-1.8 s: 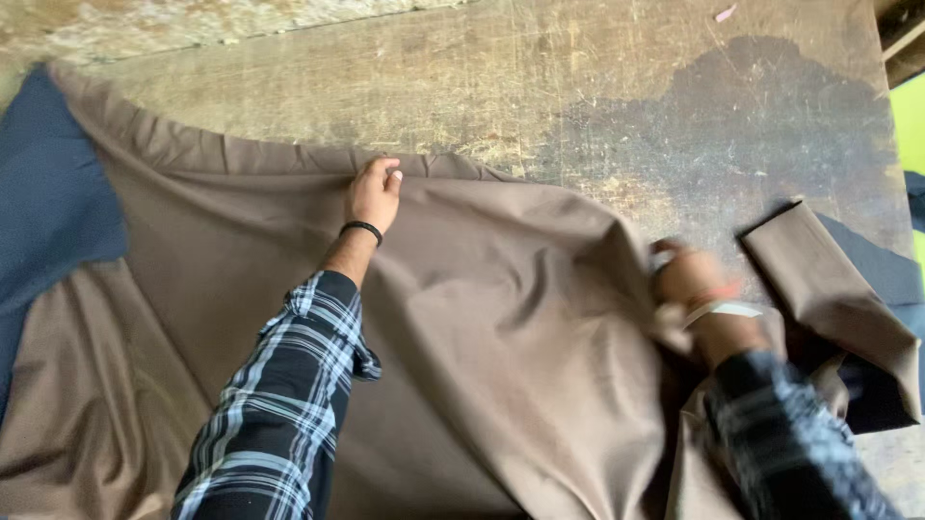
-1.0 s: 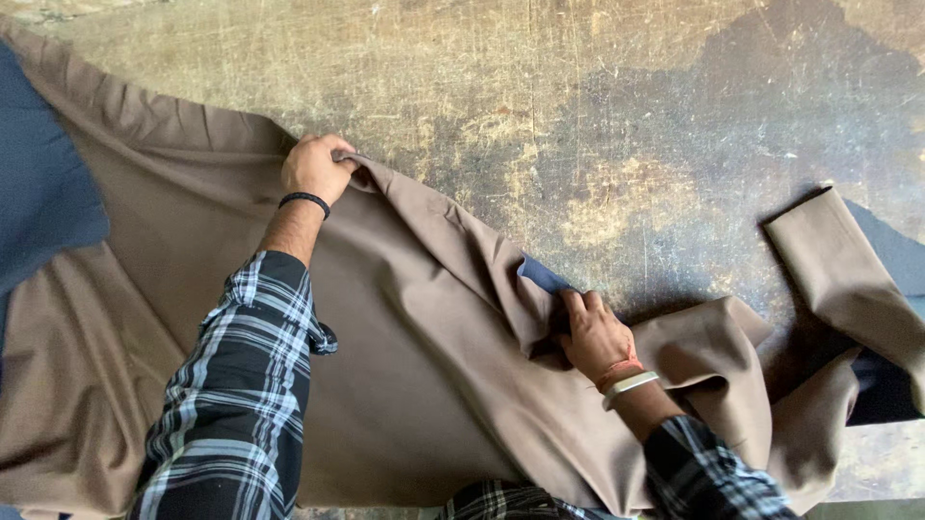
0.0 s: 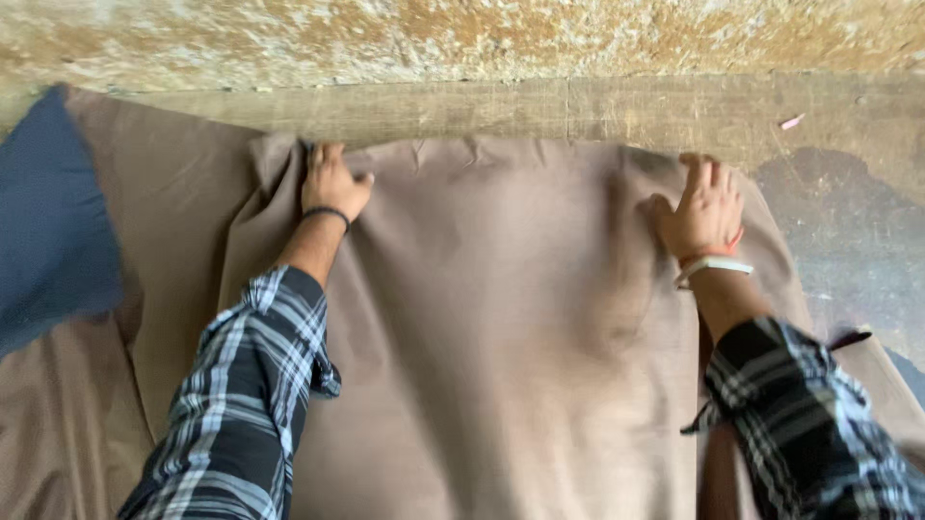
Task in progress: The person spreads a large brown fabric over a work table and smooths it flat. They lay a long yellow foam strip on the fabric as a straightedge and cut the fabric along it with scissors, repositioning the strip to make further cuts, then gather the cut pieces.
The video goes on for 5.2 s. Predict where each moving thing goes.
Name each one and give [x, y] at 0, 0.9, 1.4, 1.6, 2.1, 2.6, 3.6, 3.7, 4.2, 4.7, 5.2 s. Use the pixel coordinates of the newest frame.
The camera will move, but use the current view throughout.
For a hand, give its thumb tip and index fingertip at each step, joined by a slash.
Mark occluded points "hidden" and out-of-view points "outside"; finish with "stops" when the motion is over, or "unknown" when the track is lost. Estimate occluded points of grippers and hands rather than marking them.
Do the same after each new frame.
large brown fabric: [477, 332] [468, 365] [468, 334] [462, 303] [422, 326] [413, 319] [462, 336] [482, 347] [491, 362] [481, 349] [480, 376]
left hand: [372, 171]/[341, 136] [256, 288]/[247, 288] [379, 182]/[343, 121] [355, 366]/[308, 320] [245, 297]/[223, 294] [312, 302]/[269, 266] [578, 518]/[553, 446] outside/[626, 490] outside outside/[627, 517] outside
right hand: [657, 198]/[687, 157] [751, 355]/[788, 350] [725, 223]/[790, 164] [683, 387]/[737, 340] [529, 346]/[537, 290] [499, 292]/[523, 227] outside [913, 451]/outside outside outside/[725, 512] outside

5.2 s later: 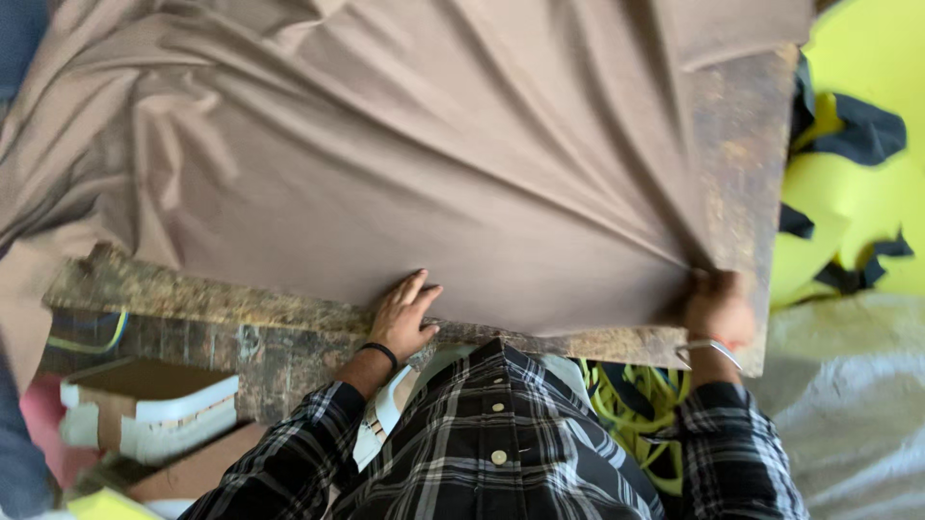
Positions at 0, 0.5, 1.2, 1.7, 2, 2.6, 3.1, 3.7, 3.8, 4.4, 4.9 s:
large brown fabric: [390, 137] [396, 134] [401, 110] [451, 68] [478, 73] [511, 53] [513, 64] [436, 118] [423, 131] [446, 112] [382, 127]
left hand: [437, 329]/[437, 285] [408, 304]/[397, 273] [476, 204]/[466, 173] [433, 35]/outside outside outside [508, 9]/outside [467, 315]/[481, 253] [454, 330]/[465, 273] [340, 278]/[345, 270] [328, 313]/[325, 292]
right hand: [700, 270]/[718, 278] [708, 284]/[731, 295] [691, 157]/[704, 145] outside outside outside [729, 33]/outside [704, 317]/[726, 331] [708, 317]/[726, 328] [715, 315]/[736, 326] [533, 286]/[542, 272]

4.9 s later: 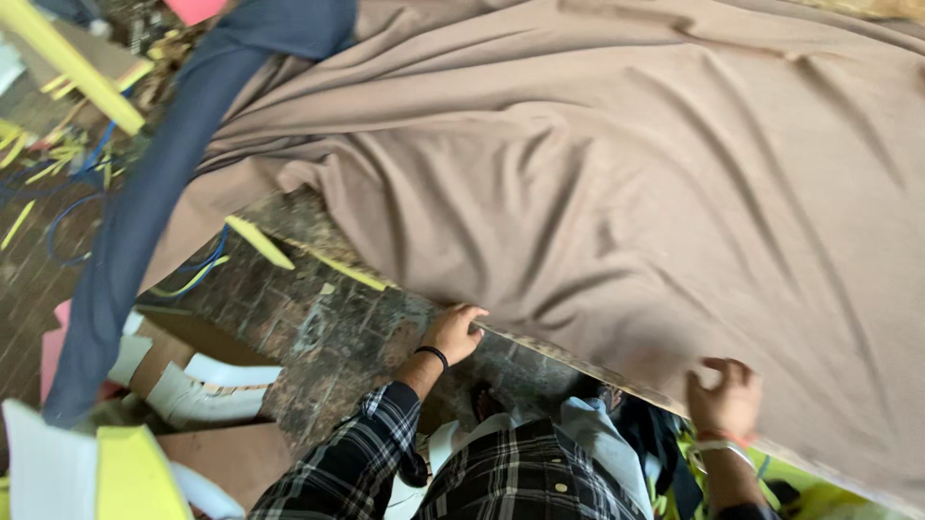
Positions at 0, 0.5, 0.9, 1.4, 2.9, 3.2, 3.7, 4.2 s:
large brown fabric: [607, 188] [524, 129] [465, 108] [408, 129] [386, 149] [399, 153] [435, 141] [300, 45]
left hand: [482, 331]/[485, 312] [353, 237]/[354, 239] [295, 165]/[281, 175] [261, 220]/[264, 212] [294, 197]/[299, 173] [278, 200]/[288, 195] [251, 190]/[256, 175] [183, 203]/[179, 193]
right hand: [692, 372]/[706, 362] [505, 241]/[509, 230] [385, 234]/[392, 215] [351, 264]/[373, 237] [354, 276]/[388, 264] [337, 288]/[360, 262] [367, 272]/[384, 273] [313, 211]/[325, 206]

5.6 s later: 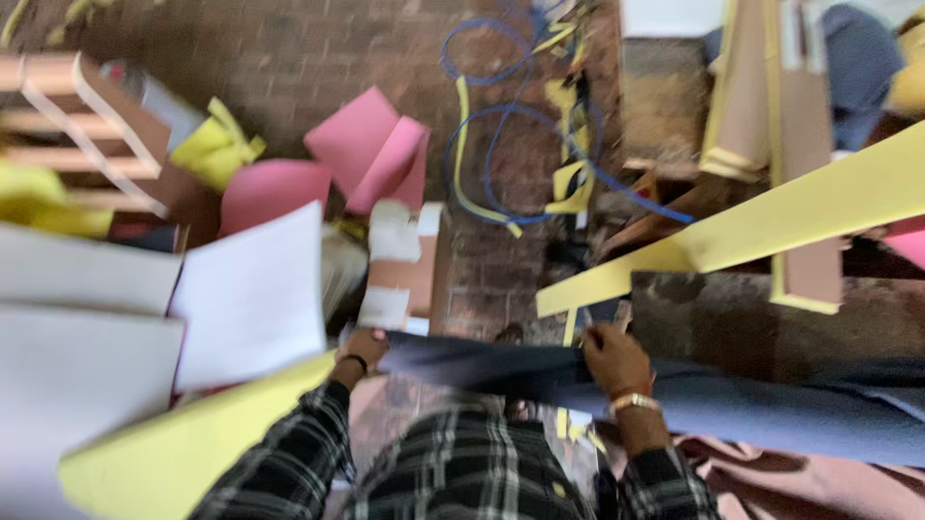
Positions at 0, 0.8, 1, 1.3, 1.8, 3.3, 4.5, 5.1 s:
dark blue fabric roll: [665, 390] [605, 402] [637, 384] [684, 319] [723, 307] [720, 291] stops
long yellow foam strip: [773, 224] [773, 224] [773, 224] [773, 224] [773, 224] [773, 224] outside outside
large metal scissors: hidden hidden hidden hidden outside outside [632, 93] [904, 266]
left hand: [396, 349]/[389, 336] [369, 279]/[375, 282] [409, 204]/[403, 201] [475, 88]/[466, 69] [565, 39]/[557, 27] [562, 64]/[560, 68] [528, 172]/[541, 166] [742, 316]/[769, 274]
right hand: [584, 337]/[590, 331] [612, 373]/[620, 367] [637, 366]/[646, 356] [684, 326]/[700, 314] [694, 274]/[707, 270] [657, 186]/[673, 181] outside unknown

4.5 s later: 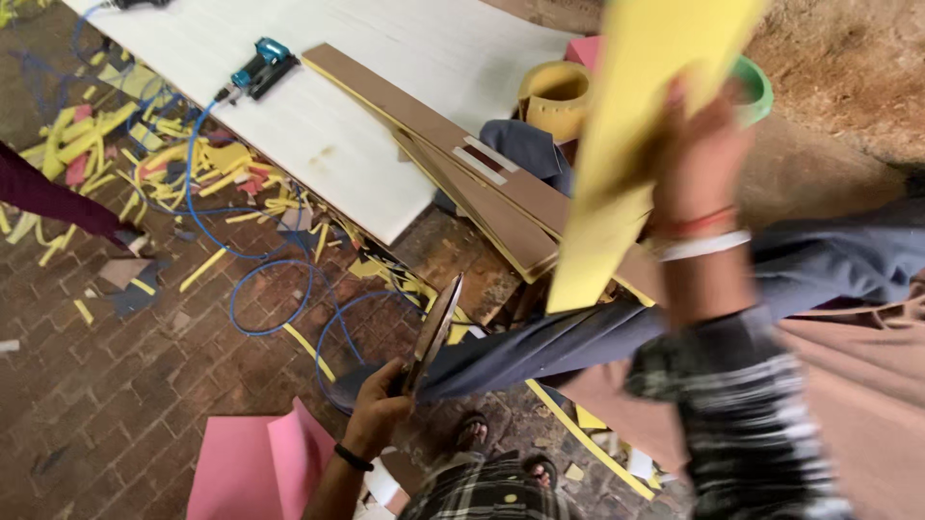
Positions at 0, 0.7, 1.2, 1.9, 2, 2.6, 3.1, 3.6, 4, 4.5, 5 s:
long yellow foam strip: [643, 123] outside outside outside outside outside outside outside outside outside outside
large metal scissors: [431, 339] [685, 368] outside outside outside outside hidden outside outside outside outside
left hand: [409, 403]/[413, 388] [636, 382]/[617, 348] [875, 501]/[892, 484] [869, 515]/[856, 486] outside/[872, 496] outside outside outside outside outside outside

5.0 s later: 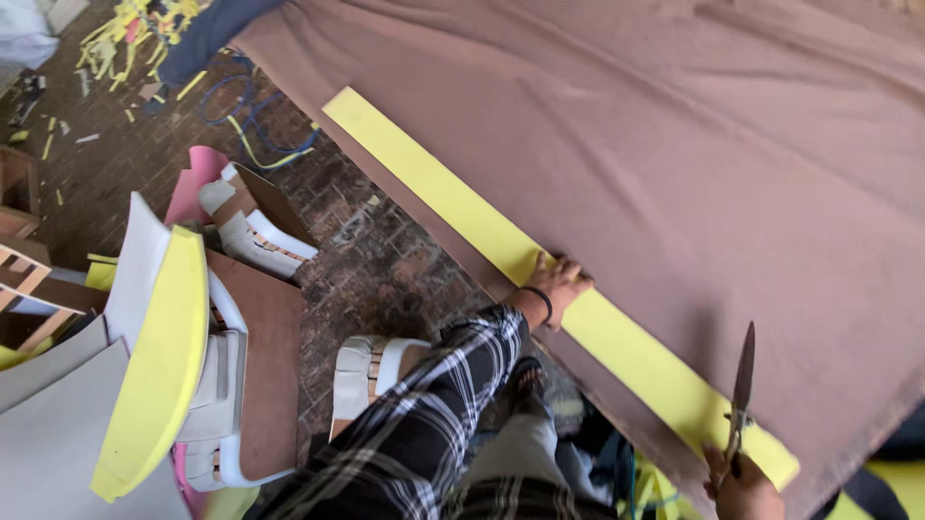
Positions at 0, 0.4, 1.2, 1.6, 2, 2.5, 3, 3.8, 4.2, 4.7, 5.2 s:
long yellow foam strip: [528, 263] [519, 260] [494, 255] [514, 253] stops
large metal scissors: [739, 412] [736, 403] outside [872, 510] [855, 480] [798, 423] [748, 378] [663, 310] [629, 282] [595, 251] [543, 216]
left hand: [552, 330]/[591, 282] [552, 329]/[586, 291] [641, 403]/[600, 326] [632, 388]/[594, 317] [637, 387]/[599, 314] [648, 386]/[610, 313] [650, 386]/[616, 312] [556, 294]/[538, 258] [524, 298]/[532, 266] [526, 311]/[541, 272] [526, 316]/[546, 279]
right hand: [704, 437]/[711, 459] [702, 417]/[717, 442] outside outside outside [838, 491]/[853, 494] [769, 423]/[783, 430] [678, 347]/[705, 360] [639, 316]/[662, 324] [600, 283]/[620, 287] [550, 247]/[571, 257]

